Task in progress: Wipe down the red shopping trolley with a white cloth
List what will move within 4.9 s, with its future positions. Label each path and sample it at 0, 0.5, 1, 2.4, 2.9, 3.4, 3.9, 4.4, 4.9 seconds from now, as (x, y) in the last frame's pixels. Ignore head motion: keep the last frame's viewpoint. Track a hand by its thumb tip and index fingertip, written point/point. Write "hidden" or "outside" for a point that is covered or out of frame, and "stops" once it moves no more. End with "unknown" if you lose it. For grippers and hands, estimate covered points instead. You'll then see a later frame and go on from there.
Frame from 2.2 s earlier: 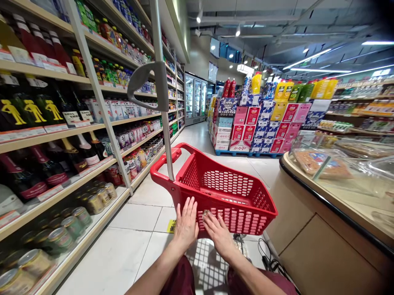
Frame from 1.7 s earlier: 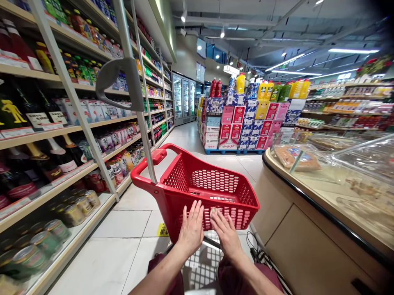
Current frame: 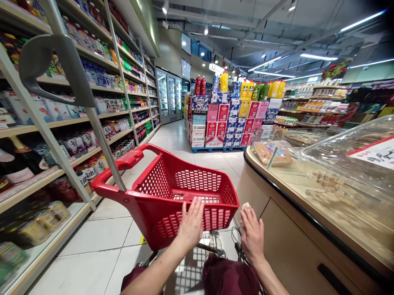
red shopping trolley: (175, 197) (175, 200) (174, 199) (168, 192) stops
white cloth: (246, 206) (232, 201) (230, 199) hidden hidden hidden hidden hidden hidden
left hand: (198, 223)/(203, 205) (179, 221)/(187, 202) (180, 220)/(189, 202) (190, 212)/(193, 197) (190, 220)/(191, 201) (187, 220)/(191, 201) (187, 219)/(191, 200) (180, 217)/(182, 198) (176, 216)/(179, 198)
right hand: (246, 228)/(241, 212) (230, 213)/(224, 199) (231, 211)/(221, 200) (223, 199)/(216, 189) (229, 208)/(221, 197) (227, 207)/(220, 196) (222, 207)/(213, 197) (225, 206)/(219, 194) (216, 208)/(208, 194)

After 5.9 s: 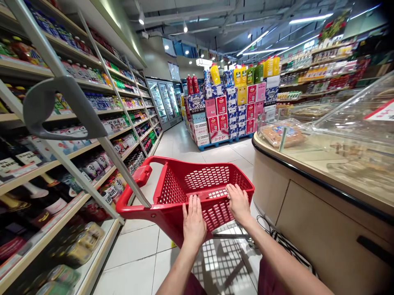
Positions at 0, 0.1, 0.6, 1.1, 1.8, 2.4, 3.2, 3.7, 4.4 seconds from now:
red shopping trolley: (190, 195) (189, 195) (188, 196) (190, 195) (190, 196) (190, 196) (182, 208) (179, 216) (187, 214)
left hand: (200, 217)/(199, 199) (200, 217)/(198, 199) (200, 217)/(199, 198) (201, 217)/(199, 198) (193, 217)/(191, 199) (182, 220)/(178, 202) (138, 231)/(141, 206) (137, 234)/(141, 208) (136, 235)/(142, 210)
right hand: (229, 200)/(221, 188) (225, 203)/(215, 191) (223, 205)/(212, 194) (232, 199)/(224, 188) (226, 201)/(217, 191) (204, 206)/(195, 197) (123, 178)/(103, 171) (133, 186)/(111, 186) (162, 217)/(147, 215)

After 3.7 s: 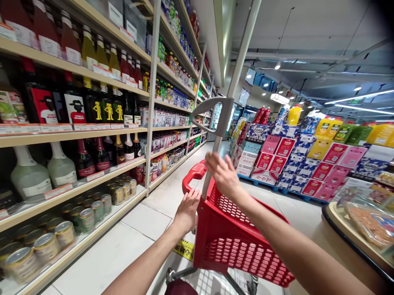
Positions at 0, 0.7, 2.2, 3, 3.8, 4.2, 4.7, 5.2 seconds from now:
red shopping trolley: (233, 225) (242, 232) (256, 221) (249, 214) (248, 216) (248, 217) (249, 220) (248, 223)
white cloth: hidden hidden (244, 213) hidden (296, 254) (273, 243) (257, 242) (242, 246)
left hand: (191, 212)/(201, 194) (189, 212)/(203, 197) (215, 219)/(223, 203) (243, 240)/(253, 222) (247, 267)/(257, 248) (241, 265)/(251, 246) (229, 262)/(240, 242) (220, 255)/(231, 236)
right hand: (215, 175)/(203, 166) (215, 214)/(205, 203) (250, 225)/(243, 211) (301, 263)/(292, 240) (296, 280)/(290, 260) (277, 272)/(266, 253) (260, 262)/(247, 246) (244, 260)/(232, 247)

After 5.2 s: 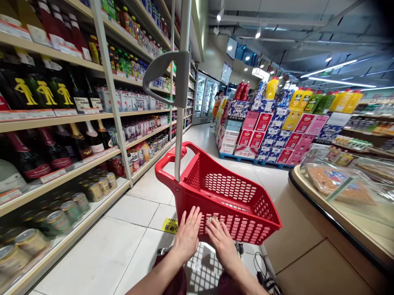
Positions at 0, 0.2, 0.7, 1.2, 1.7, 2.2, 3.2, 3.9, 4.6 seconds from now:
red shopping trolley: (217, 198) (216, 197) (216, 202) (216, 202) (215, 196) (216, 194) (224, 193) (221, 186) (228, 181)
white cloth: (213, 220) (208, 200) (190, 216) hidden hidden hidden (216, 156) (239, 184) (253, 177)
left hand: (193, 232)/(203, 213) (186, 229)/(196, 209) (168, 229)/(174, 207) (169, 213)/(172, 193) (190, 202)/(195, 185) (193, 204)/(198, 185) (199, 197)/(203, 183) (230, 190)/(229, 175) (217, 180)/(219, 169)
right hand: (215, 231)/(204, 223) (208, 224)/(201, 214) (192, 224)/(182, 219) (185, 206)/(180, 194) (228, 210)/(222, 196) (230, 206)/(224, 192) (218, 174)/(208, 166) (253, 193)/(242, 180) (255, 185)/(251, 171)

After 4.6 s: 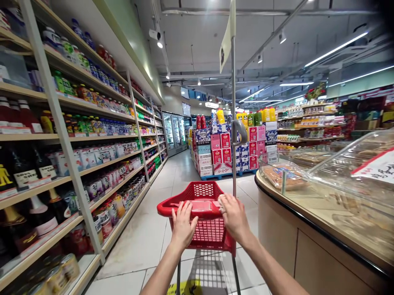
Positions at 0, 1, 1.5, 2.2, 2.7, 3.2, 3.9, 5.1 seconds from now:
red shopping trolley: (202, 215) (196, 219) (196, 220) (195, 221) (195, 220) (197, 217) (208, 216) (208, 216)
white cloth: (221, 202) (215, 205) (201, 210) (180, 208) (211, 209) (217, 204) (192, 203) (207, 205)
left hand: (193, 217)/(193, 204) (210, 211)/(213, 198) (201, 215)/(201, 202) (184, 209)/(186, 203) (209, 212)/(209, 205) (217, 210)/(220, 203) (194, 206)/(197, 203) (204, 212)/(209, 204)
right hand: (225, 209)/(218, 197) (215, 200)/(214, 190) (220, 211)/(215, 207) (225, 216)/(221, 207) (229, 212)/(226, 202) (223, 203)/(221, 197) (226, 199)/(222, 195) (229, 205)/(225, 195)

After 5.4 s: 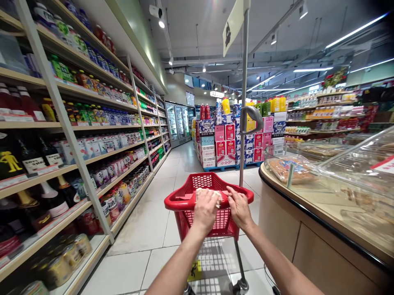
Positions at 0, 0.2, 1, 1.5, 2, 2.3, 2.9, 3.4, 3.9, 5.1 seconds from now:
red shopping trolley: (208, 206) (209, 206) (207, 208) (207, 209) (207, 209) (205, 210) (205, 210) (202, 211) (201, 210) (201, 207)
white cloth: (215, 197) (194, 196) (209, 199) (195, 198) (186, 198) (200, 193) (204, 195) (219, 195) (210, 197) (199, 199)
left hand: (212, 202)/(216, 194) (194, 198)/(198, 194) (207, 203)/(212, 198) (194, 202)/(198, 197) (190, 199)/(193, 196) (215, 203)/(217, 197) (216, 201)/(219, 190) (220, 207)/(222, 195) (205, 203)/(209, 195) (195, 222)/(188, 196)
right hand: (230, 197)/(226, 186) (232, 197)/(227, 187) (231, 199)/(228, 188) (232, 201)/(228, 189) (231, 201)/(227, 189) (228, 203)/(225, 191) (230, 204)/(227, 191) (226, 203)/(222, 191) (226, 203)/(221, 191) (197, 209)/(192, 197)

